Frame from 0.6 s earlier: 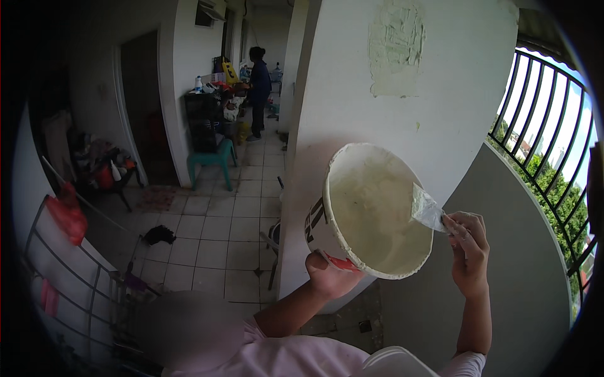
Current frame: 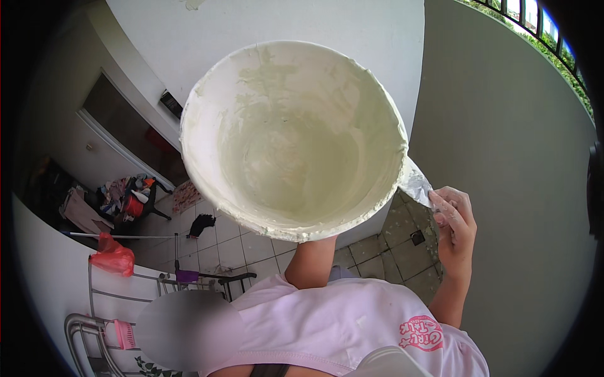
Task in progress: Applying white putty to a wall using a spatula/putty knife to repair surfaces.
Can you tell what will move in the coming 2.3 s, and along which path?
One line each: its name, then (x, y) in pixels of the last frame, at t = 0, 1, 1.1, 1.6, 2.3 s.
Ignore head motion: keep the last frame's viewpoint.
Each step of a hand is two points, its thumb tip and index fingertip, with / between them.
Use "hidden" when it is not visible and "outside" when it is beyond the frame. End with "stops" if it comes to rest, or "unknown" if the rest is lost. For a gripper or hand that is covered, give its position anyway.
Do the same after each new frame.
white putty bucket: (293, 141) (144, 228) (143, 231) (145, 231) (149, 231)
metal putty knife: (421, 188) outside outside outside outside
left hand: (276, 198)/(305, 142) (148, 272)/(149, 217) (146, 267)/(151, 212) (144, 267)/(151, 217) (141, 274)/(146, 222)
right hand: (441, 216)/(433, 193) outside outside (240, 15)/outside (254, 24)/outside

